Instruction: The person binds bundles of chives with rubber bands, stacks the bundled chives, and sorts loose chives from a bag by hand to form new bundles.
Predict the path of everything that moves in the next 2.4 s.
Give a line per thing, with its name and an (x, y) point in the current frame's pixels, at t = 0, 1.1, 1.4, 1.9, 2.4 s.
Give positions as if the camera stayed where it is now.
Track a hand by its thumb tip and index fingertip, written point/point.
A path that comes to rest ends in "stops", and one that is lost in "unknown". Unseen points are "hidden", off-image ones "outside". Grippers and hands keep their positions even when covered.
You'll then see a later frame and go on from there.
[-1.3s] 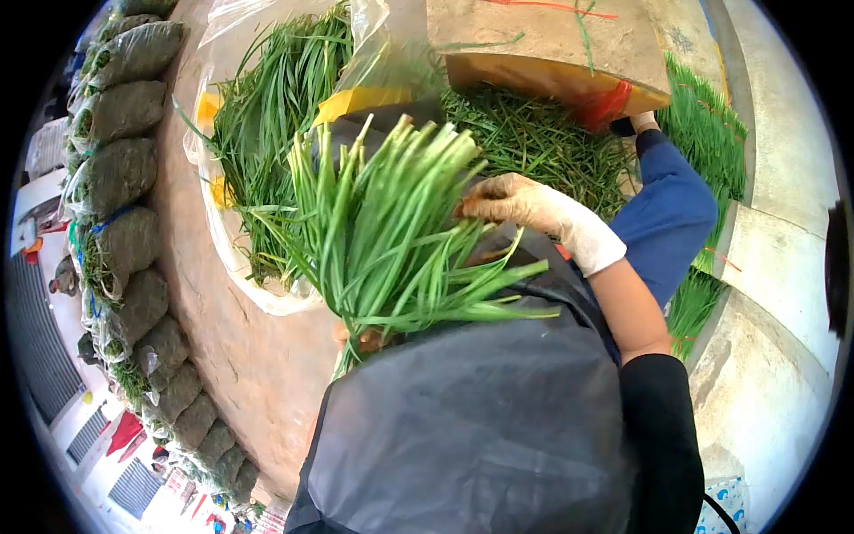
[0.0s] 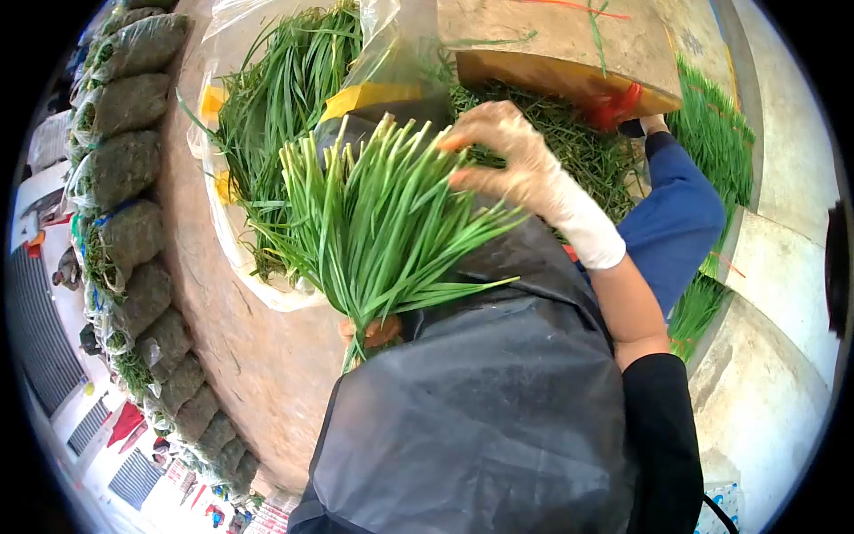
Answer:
bunch of green chives: (378, 247) (392, 265) (395, 271) (389, 281) (654, 102)
left hand: (355, 329)/(380, 318) (377, 348)/(384, 294) (387, 345)/(391, 288) (395, 321)/(411, 312) unknown
right hand: (460, 174)/(460, 148) (465, 169)/(464, 131) (431, 188)/(429, 191) (403, 313)/(324, 281) (685, 70)/(604, 6)

